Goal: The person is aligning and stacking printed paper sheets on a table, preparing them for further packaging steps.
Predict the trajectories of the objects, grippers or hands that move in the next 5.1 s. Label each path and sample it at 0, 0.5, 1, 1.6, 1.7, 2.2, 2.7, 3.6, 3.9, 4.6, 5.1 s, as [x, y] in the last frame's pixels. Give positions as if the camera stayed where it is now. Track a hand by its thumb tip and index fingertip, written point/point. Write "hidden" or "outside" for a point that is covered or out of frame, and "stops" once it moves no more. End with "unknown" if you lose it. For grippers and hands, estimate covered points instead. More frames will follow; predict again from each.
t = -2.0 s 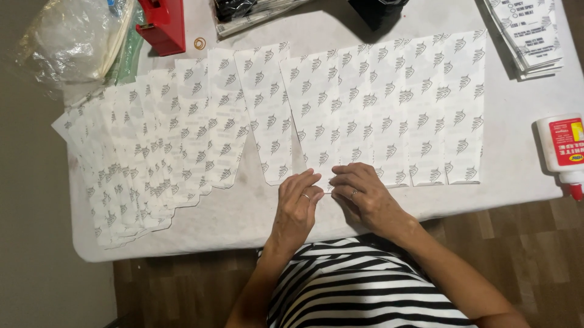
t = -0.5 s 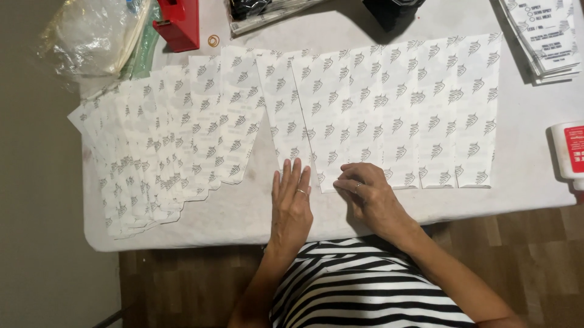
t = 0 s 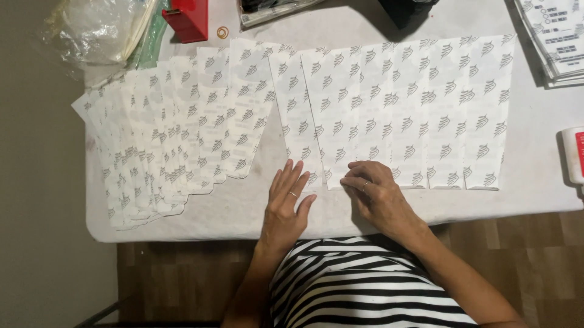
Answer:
white printed paper sleeve: [249, 109] [249, 109] [249, 109] [249, 109] [249, 109] [246, 109] [218, 117] [254, 120] [263, 122] stops
left hand: [316, 194]/[308, 173] [312, 195]/[308, 178] [307, 192]/[305, 184] [311, 185]/[306, 182] [307, 185]/[304, 182] [255, 158]/[238, 142] [225, 160]/[214, 150] [296, 172]/[270, 159] [281, 176]/[276, 165] [276, 194]/[274, 182] [275, 196]/[273, 183]
right hand: [348, 186]/[341, 181] [324, 189]/[317, 183] [317, 187]/[314, 185] [311, 184]/[313, 181] [315, 184]/[315, 182] [317, 184]/[313, 182] [316, 183]/[313, 181] [316, 183]/[313, 181] [313, 184]/[309, 181] [284, 194]/[277, 190] [285, 190]/[280, 188]

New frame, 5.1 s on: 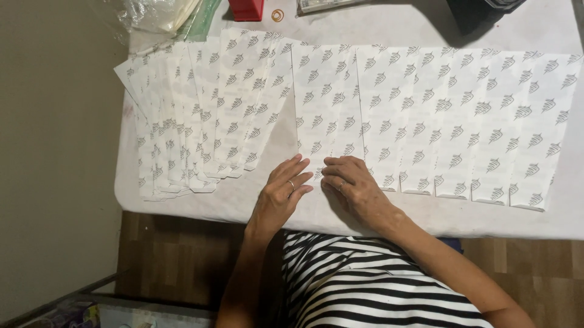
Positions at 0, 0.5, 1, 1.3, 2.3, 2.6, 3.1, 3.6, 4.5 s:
white printed paper sleeve: hidden hidden hidden hidden hidden [243, 98] [222, 105] [277, 105] [282, 111]
fanned pile of printed paper sleeves: [199, 116] [199, 116] [199, 116] [199, 116] [199, 116] [189, 115] [180, 116] [186, 117] [186, 117]
left hand: [313, 187]/[312, 173] [313, 187]/[313, 176] [312, 181]/[308, 178] [313, 177]/[308, 177] [287, 164]/[289, 156] [253, 139]/[241, 123] [216, 138]/[219, 130] [283, 138]/[278, 134] [295, 154]/[293, 138]

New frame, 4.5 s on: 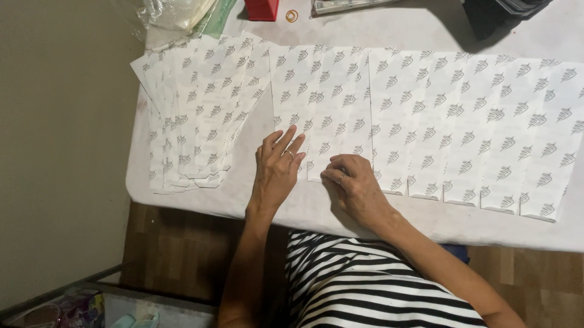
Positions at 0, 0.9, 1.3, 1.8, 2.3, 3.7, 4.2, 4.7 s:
white printed paper sleeve: hidden hidden hidden hidden hidden [200, 97] [254, 109] [258, 112]
fanned pile of printed paper sleeves: [199, 113] [199, 113] [199, 113] [199, 113] [199, 113] [176, 109] stops
left hand: [304, 153]/[303, 138] [287, 185]/[288, 167] [287, 183]/[286, 175] [285, 179]/[281, 179] [286, 175]/[282, 171] [212, 128]/[192, 117] [267, 143]/[250, 129] [270, 148]/[256, 131]
right hand: [327, 179]/[323, 176] [296, 184]/[291, 177] [295, 183]/[291, 179] [298, 181]/[293, 178] [297, 178]/[299, 176] [295, 177]/[300, 177] [295, 178]/[300, 178] [296, 178]/[293, 175]

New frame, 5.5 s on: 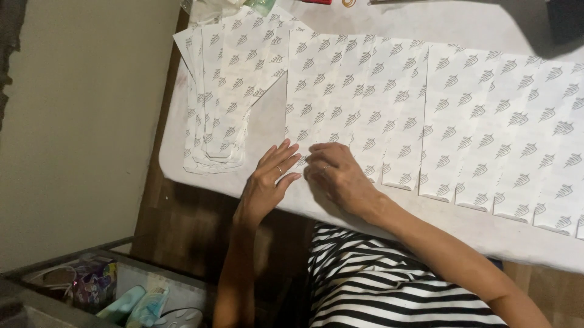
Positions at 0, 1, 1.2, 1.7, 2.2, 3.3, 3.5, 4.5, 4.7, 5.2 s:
white printed paper sleeve: hidden hidden hidden hidden [224, 76] [272, 92] stops
fanned pile of printed paper sleeves: [225, 90] [225, 90] [225, 90] [225, 90] [203, 87] [212, 84] stops
left hand: [301, 175]/[302, 155] [293, 165]/[293, 163] [297, 165]/[295, 162] [262, 132]/[258, 126] [233, 110]/[211, 91] [274, 136]/[271, 120] [278, 135]/[274, 119] [262, 167]/[263, 159] [261, 161]/[258, 159] [260, 159]/[259, 155]
right hand: [310, 173]/[308, 171] [305, 165]/[307, 167] [306, 166]/[308, 167] [306, 166]/[306, 164] [306, 167]/[308, 165] [305, 168]/[304, 166] [305, 167]/[302, 166] [271, 162]/[271, 161] stops

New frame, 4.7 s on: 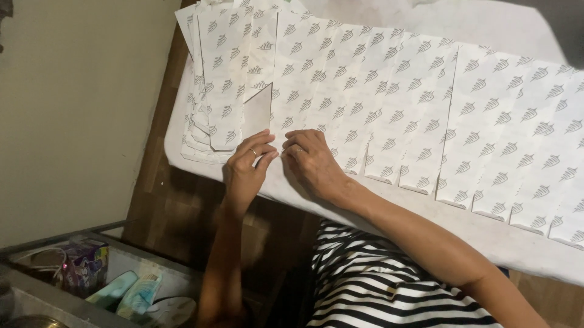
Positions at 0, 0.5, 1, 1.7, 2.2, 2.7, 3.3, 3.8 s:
white printed paper sleeve: [291, 83] [295, 84] [345, 85] stops
left hand: [276, 154]/[274, 151] [277, 151]/[276, 147] [276, 168]/[278, 158] [582, 243]/outside outside outside [582, 249]/outside outside
right hand: [287, 153]/[287, 155] [288, 152]/[289, 153] [325, 174]/[320, 172] outside outside outside outside outside

